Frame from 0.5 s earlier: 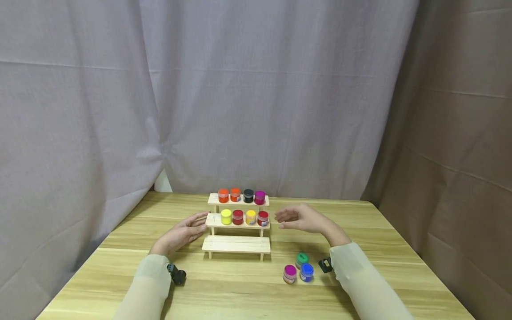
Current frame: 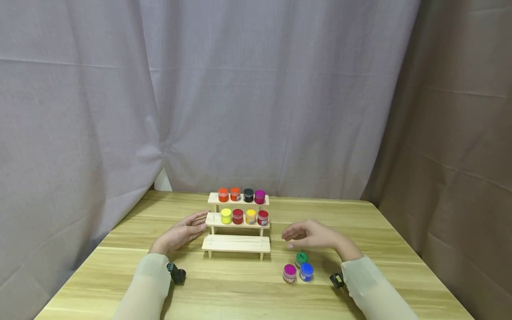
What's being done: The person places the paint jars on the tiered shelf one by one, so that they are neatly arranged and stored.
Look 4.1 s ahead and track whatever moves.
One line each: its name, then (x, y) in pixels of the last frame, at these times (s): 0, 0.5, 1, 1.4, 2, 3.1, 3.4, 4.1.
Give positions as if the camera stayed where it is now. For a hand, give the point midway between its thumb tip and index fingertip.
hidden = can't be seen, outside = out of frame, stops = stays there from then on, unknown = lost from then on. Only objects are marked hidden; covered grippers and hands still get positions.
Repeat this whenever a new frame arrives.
magenta paint jar: (290, 273) (290, 273) (290, 273) (290, 273) (289, 266) (240, 243) (230, 242) (228, 240)
right hand: (293, 240) (295, 263) (299, 270) (298, 271) (297, 264) (248, 245) (238, 243) (235, 239)

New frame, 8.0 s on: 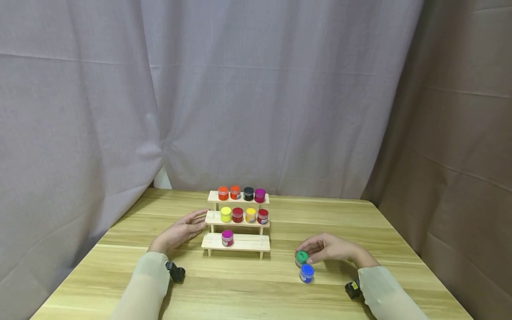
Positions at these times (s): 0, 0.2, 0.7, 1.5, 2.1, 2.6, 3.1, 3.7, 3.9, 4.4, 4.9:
green paint jar: (302, 259) (301, 258) (300, 255) (267, 244) (249, 244) (244, 240) stops
right hand: (311, 255) (311, 255) (308, 251) (277, 242) (257, 242) (253, 239) (251, 237) (252, 236) (256, 235) (286, 239) (311, 258)

